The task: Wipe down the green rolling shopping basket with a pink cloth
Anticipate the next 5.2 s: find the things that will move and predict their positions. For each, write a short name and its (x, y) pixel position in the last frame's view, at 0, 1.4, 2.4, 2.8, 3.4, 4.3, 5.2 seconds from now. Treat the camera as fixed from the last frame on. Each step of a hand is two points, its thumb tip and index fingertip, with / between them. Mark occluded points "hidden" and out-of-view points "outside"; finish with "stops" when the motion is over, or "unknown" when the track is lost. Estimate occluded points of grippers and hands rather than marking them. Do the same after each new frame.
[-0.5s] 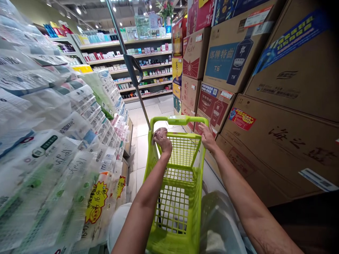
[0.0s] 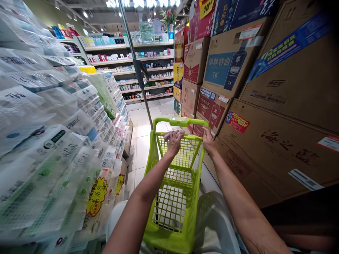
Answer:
green rolling shopping basket: (174, 182) (169, 163) (167, 164) (169, 166) (167, 164) (166, 165) (171, 160)
pink cloth: (173, 135) (190, 162) (177, 177) (166, 187) (195, 169) (185, 174) (169, 175)
left hand: (175, 140)/(182, 135) (198, 169)/(201, 166) (181, 177)/(181, 171) (167, 194)/(170, 186) (198, 179)/(203, 175) (190, 181)/(193, 171) (167, 182)/(171, 173)
right hand: (203, 133)/(200, 127) (205, 137)/(201, 131) (204, 143)/(201, 138) (205, 145)/(203, 139) (204, 146)/(201, 145) (203, 147)/(201, 145) (205, 149)/(202, 147)

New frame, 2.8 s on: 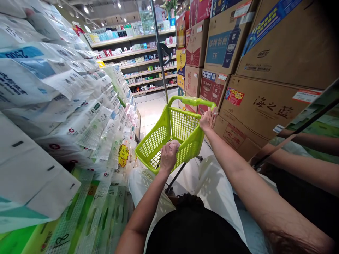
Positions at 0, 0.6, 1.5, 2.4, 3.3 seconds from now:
pink cloth: (172, 146) (195, 134) (187, 139) (174, 139) (145, 148)
left hand: (173, 150)/(176, 145) (197, 140)/(201, 138) (191, 144)/(193, 136) (173, 144)/(175, 137) (145, 150)/(147, 144)
right hand: (204, 116)/(202, 112) (203, 116)/(201, 117) (201, 116)/(200, 117) (203, 118)/(201, 118) (197, 122)/(195, 122)

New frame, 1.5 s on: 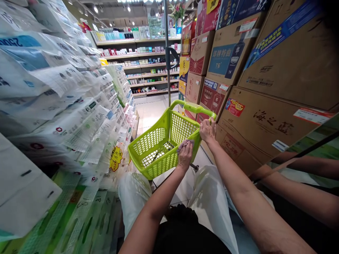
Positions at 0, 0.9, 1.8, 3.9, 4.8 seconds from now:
pink cloth: (185, 146) (171, 145) (141, 152) (170, 151) (181, 143)
left hand: (189, 151)/(192, 144) (170, 150)/(173, 144) (140, 155)/(143, 148) (175, 151)/(171, 148) (184, 145)/(187, 143)
right hand: (202, 124)/(200, 124) (203, 126)/(201, 126) (196, 129)/(194, 129) (195, 133)/(193, 133) (201, 134)/(193, 133)

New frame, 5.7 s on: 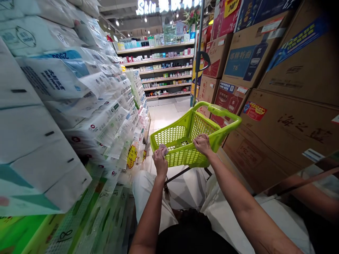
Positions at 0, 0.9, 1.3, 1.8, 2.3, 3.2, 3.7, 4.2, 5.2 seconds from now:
green rolling shopping basket: (189, 138) (189, 137) (189, 139) (190, 137) (190, 138) (190, 137) (191, 137) (196, 137) (197, 137)
pink cloth: (162, 150) (162, 153) (161, 154) (155, 146) (158, 152) (162, 162) (154, 147) (161, 153) (171, 165)
left hand: (162, 160)/(164, 150) (163, 162)/(165, 153) (161, 162)/(163, 153) (155, 154)/(157, 148) unknown
right hand: (194, 140)/(195, 144) (191, 143)/(193, 148) (183, 151)/(185, 157) (185, 150)/(186, 157) (186, 151)/(188, 157) (187, 150)/(188, 156) stops

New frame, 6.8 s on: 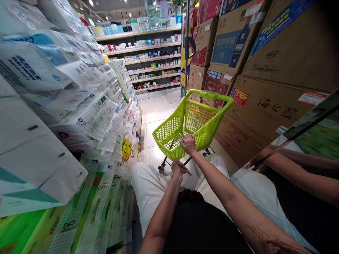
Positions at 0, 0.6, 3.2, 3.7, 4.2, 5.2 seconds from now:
green rolling shopping basket: (188, 125) (188, 124) (190, 128) (189, 127) (187, 126) (179, 129)
pink cloth: (181, 167) (177, 161) hidden (161, 147) (167, 151) (167, 153)
left hand: (180, 158)/(178, 162) (175, 154)/(173, 157) unknown
right hand: (181, 138)/(181, 143) (181, 138)/(180, 143) (187, 142)/(190, 148) (187, 141)/(187, 143) (182, 149)/(187, 153) (193, 146)/(196, 153)

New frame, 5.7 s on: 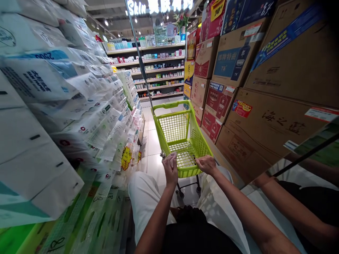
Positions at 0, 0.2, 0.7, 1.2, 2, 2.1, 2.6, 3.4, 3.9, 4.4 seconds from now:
pink cloth: (172, 159) (170, 150) (177, 156) (174, 152) (172, 166) (171, 164) (175, 167) (160, 148) hidden hidden
left hand: (177, 160)/(177, 158) (173, 148)/(173, 147) (179, 155)/(179, 154) (176, 150)/(176, 151) (168, 161)/(170, 162) (167, 158)/(168, 159) (176, 165)/(173, 164) (163, 150)/(162, 149) unknown
right hand: (196, 159)/(200, 166) (196, 159)/(199, 166) (200, 160)/(204, 166) (198, 159)/(200, 166) (197, 164)/(202, 173) (197, 163)/(202, 173) (198, 163)/(204, 173) (198, 163)/(203, 172) stops

